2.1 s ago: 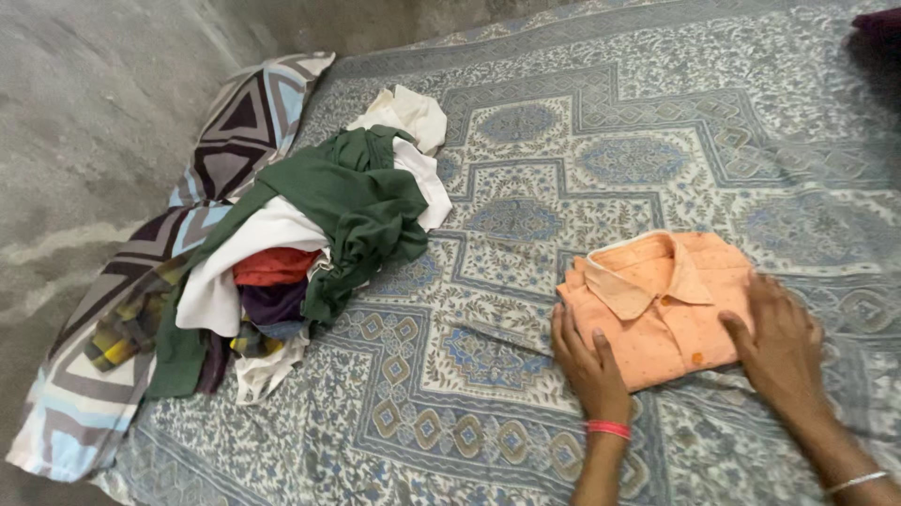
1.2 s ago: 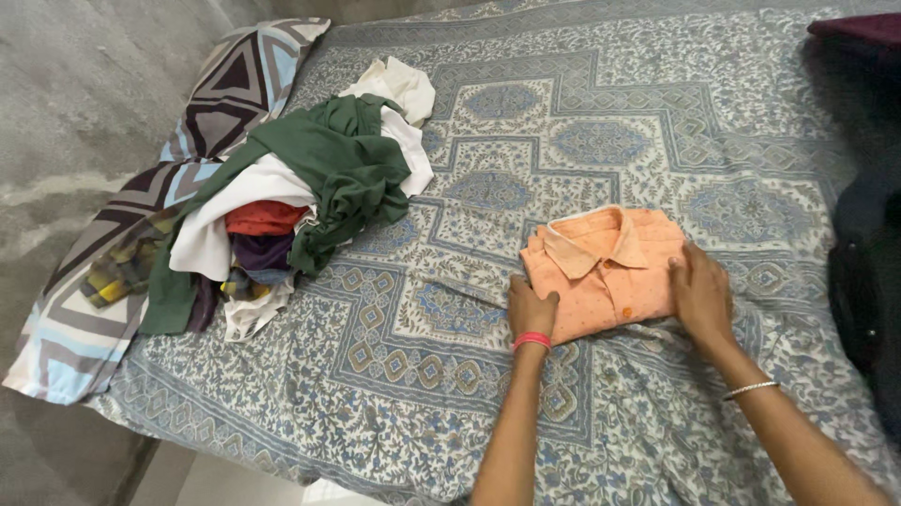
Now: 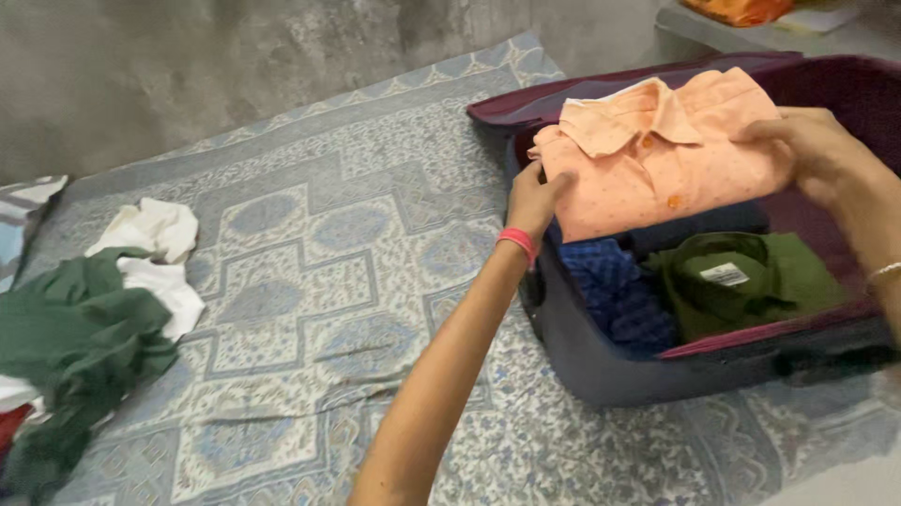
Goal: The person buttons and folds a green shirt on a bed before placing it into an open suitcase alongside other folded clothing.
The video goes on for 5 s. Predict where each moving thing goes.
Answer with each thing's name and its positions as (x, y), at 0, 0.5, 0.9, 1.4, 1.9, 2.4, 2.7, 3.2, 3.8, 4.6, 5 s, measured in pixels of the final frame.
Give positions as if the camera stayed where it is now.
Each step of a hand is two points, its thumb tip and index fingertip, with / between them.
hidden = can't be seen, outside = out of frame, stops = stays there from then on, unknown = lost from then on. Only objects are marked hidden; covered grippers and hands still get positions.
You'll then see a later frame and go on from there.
folded peach collared shirt: (659, 157) (810, 172) (816, 187) (811, 164) (814, 157) (821, 142) (815, 165) (812, 167) (802, 182) hidden hidden
left hand: (571, 174)/(565, 170) (702, 142)/(707, 135) (753, 195)/(749, 141) (726, 211)/(705, 178) (720, 210)/(700, 179) (739, 193)/(716, 163) (726, 193)/(708, 162) (712, 189)/(719, 157) (607, 177)/(604, 133) (341, 293)/(318, 248) (218, 378)/(191, 349)
right hand: (740, 134)/(733, 127) (867, 161)/(857, 157) (838, 229)/outside (739, 204)/(758, 171) (767, 188)/(760, 163) (785, 175)/(785, 150) (764, 225)/(751, 179) (721, 209)/(723, 169) (621, 197)/(614, 142) (352, 296)/(319, 258) (256, 361)/(217, 336)

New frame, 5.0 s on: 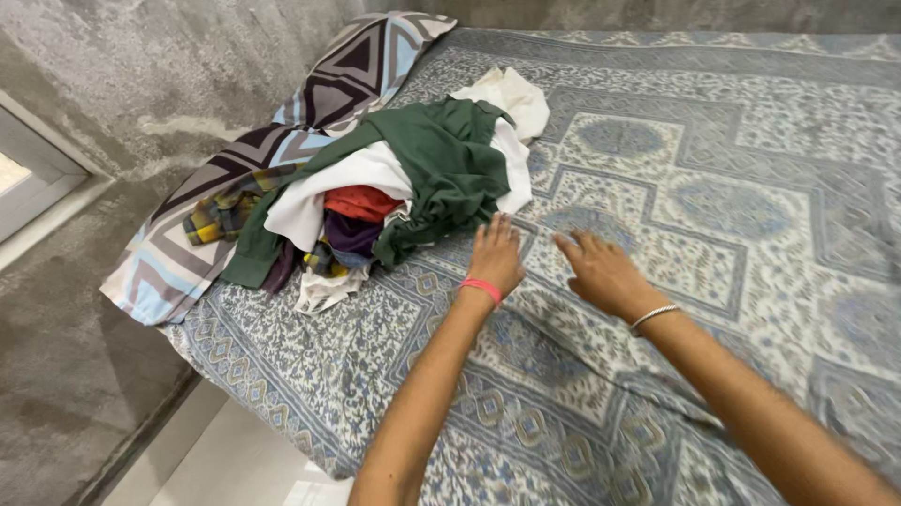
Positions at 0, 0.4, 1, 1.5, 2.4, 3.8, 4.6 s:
dark green long-sleeved button shirt: (439, 162) (439, 162) (463, 171) (598, 252) (843, 310) (805, 373) (806, 388)
left hand: (520, 267)/(514, 228) (460, 201)/(456, 165) (558, 269)/(561, 258) (481, 244)/(516, 237) (764, 198)/(778, 193) (788, 289)/(795, 279) (648, 261)/(635, 253)
right hand: (577, 283)/(561, 238) (534, 272)/(528, 232) (542, 224)/(541, 224) (805, 226)/(798, 225) (891, 345)/(876, 299) (860, 378)/(893, 350) (826, 330)/(757, 305)

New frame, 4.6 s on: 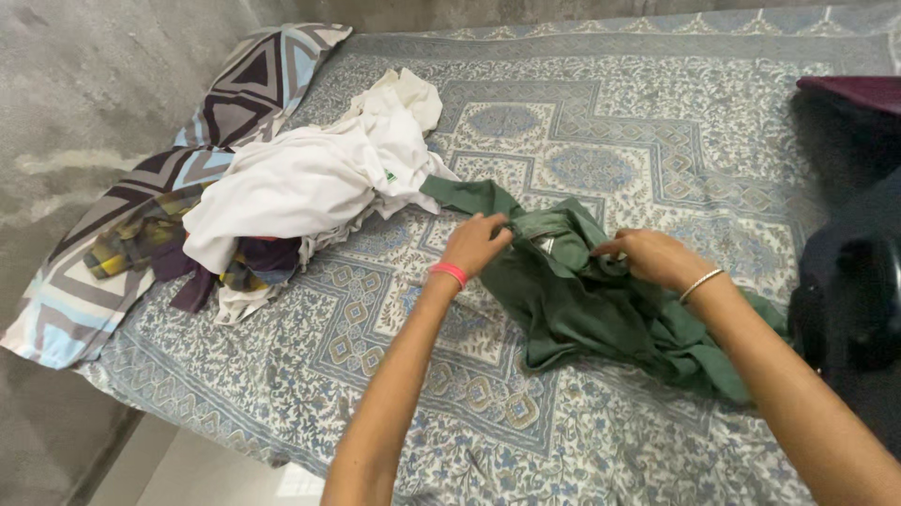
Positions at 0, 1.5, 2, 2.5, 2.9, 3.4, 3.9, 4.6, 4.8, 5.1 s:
dark green long-sleeved button shirt: (605, 302) (629, 301) (631, 308) (637, 309) (644, 307) (644, 306) (641, 309) (641, 309) (622, 305) (614, 289)
left hand: (508, 235)/(501, 230) (570, 270)/(568, 272) (573, 273)/(571, 272) (574, 273)/(569, 268) (571, 268)/(567, 266) (568, 272)/(566, 263) (575, 276)/(571, 267) (560, 259)/(553, 255) (536, 232)/(525, 227) (512, 194)/(496, 191)
right hand: (635, 262)/(591, 254) (582, 274)/(582, 264) (581, 274)/(583, 266) (586, 271)/(585, 266) (584, 274)/(588, 262) (582, 277)/(586, 264) (585, 277)/(589, 265) (592, 278)/(603, 258) (604, 311)/(617, 272) (604, 329)/(614, 288)

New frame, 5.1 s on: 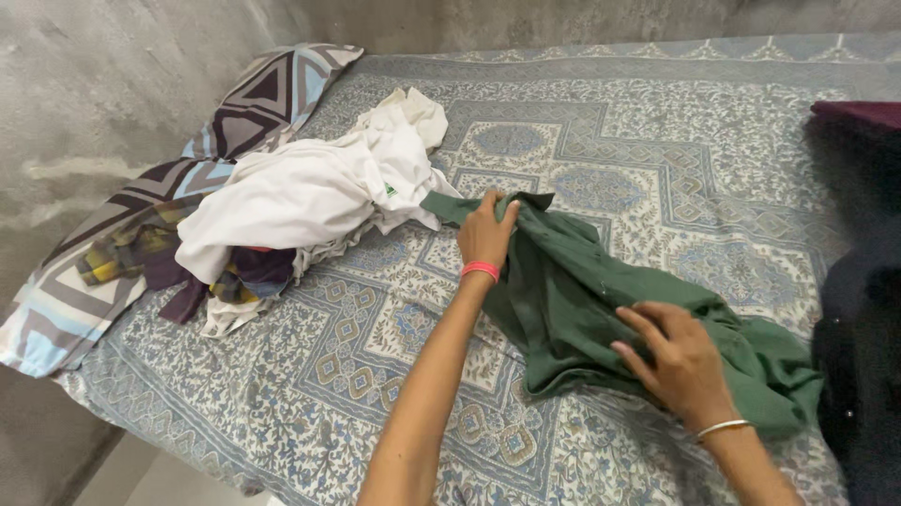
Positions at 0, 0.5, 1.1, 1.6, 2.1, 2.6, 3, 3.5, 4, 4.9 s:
dark green long-sleeved button shirt: (626, 306) (606, 302) (622, 337) (627, 336) (629, 333) (630, 337) (632, 335) (629, 335) (632, 342) (649, 336)
left hand: (518, 201)/(501, 198) (482, 231)/(473, 238) (513, 327)/(509, 319) (527, 314)/(517, 313) (543, 313)/(541, 309) (542, 307)/(530, 307) (535, 309)/(521, 304) (536, 310)/(530, 297) (545, 317)/(536, 308) (526, 295)/(497, 291)
right hand: (616, 351)/(627, 306) (678, 337)/(663, 322) (525, 301)/(525, 284) (545, 312)/(549, 298) (546, 295)/(548, 288) (553, 307)/(553, 297) (544, 315)/(548, 300) (549, 313)/(553, 300) (554, 310)/(559, 306) (594, 310)/(598, 302)

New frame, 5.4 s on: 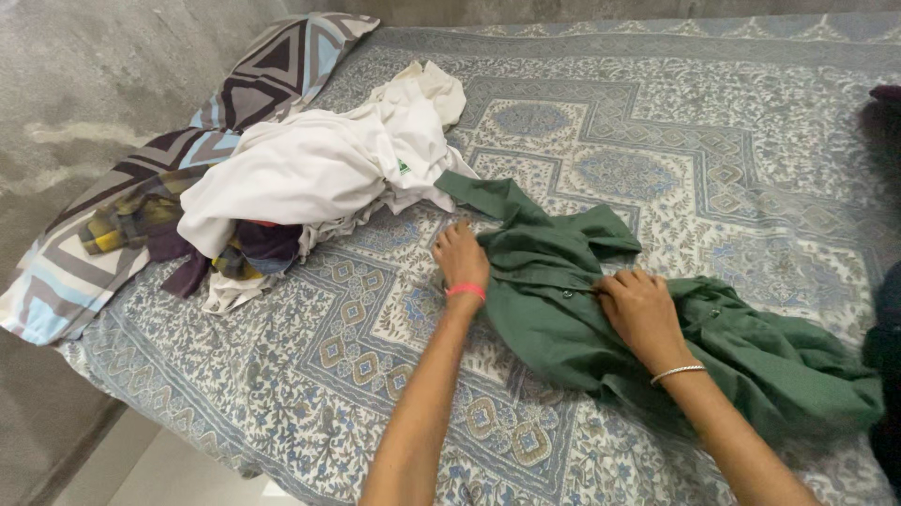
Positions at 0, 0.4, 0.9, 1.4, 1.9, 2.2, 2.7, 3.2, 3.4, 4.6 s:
left hand: (475, 242)/(464, 218) (572, 317)/(562, 307) (569, 324)/(560, 319) (566, 331)/(554, 312) (577, 313)/(572, 307) (579, 308)/(563, 298) (584, 313)/(561, 292) (589, 321)/(595, 299) (589, 321)/(588, 302) (518, 276)/(492, 257)
right hand: (601, 298)/(602, 288) (596, 296)/(592, 284) (588, 295)/(594, 285) (581, 299)/(585, 288) (589, 305)/(593, 296) (593, 312)/(594, 300) (594, 318)/(600, 305) (600, 324)/(606, 311) (603, 321)/(609, 312) (601, 328)/(608, 319)

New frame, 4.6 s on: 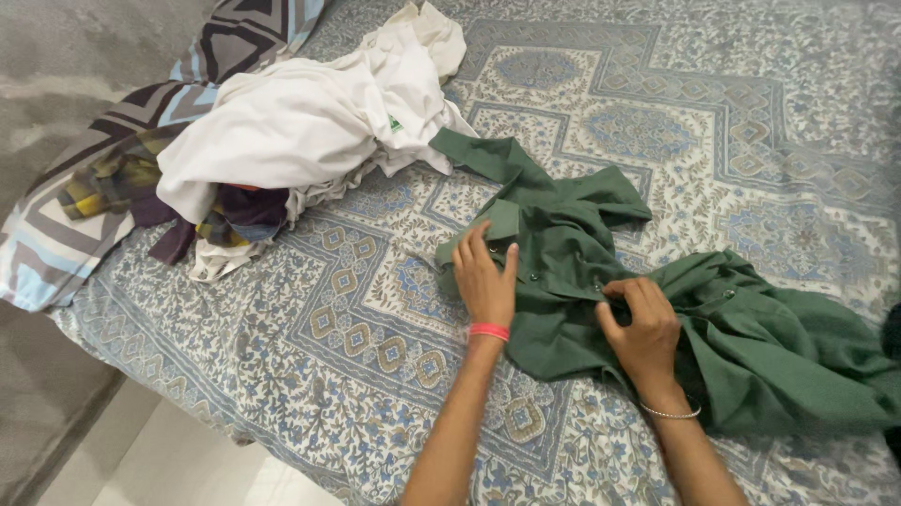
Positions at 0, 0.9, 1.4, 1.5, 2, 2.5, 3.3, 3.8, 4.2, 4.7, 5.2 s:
dark green long-sleeved button shirt: (662, 306) (583, 269) (609, 280) (615, 283) (624, 292) (627, 302) (638, 303) (633, 295) stops
left hand: (517, 245)/(488, 225) (495, 202)/(477, 169) (529, 254)/(518, 226) (529, 252)/(517, 225) (527, 254)/(515, 227) (526, 255)/(517, 229) (577, 282)/(576, 273) (579, 280)/(573, 268) (585, 285)/(592, 266) (585, 281)/(567, 263) (582, 276)/(558, 256)
right hand: (603, 302)/(611, 293) (648, 282)/(665, 251) (812, 295)/(818, 287) (801, 318)/(805, 312) (712, 231)/(702, 222) (677, 314)/(677, 297) (618, 274)/(620, 256) (609, 270)/(605, 260) (609, 267)/(608, 255) (597, 277)/(601, 268) (594, 278)/(597, 271)

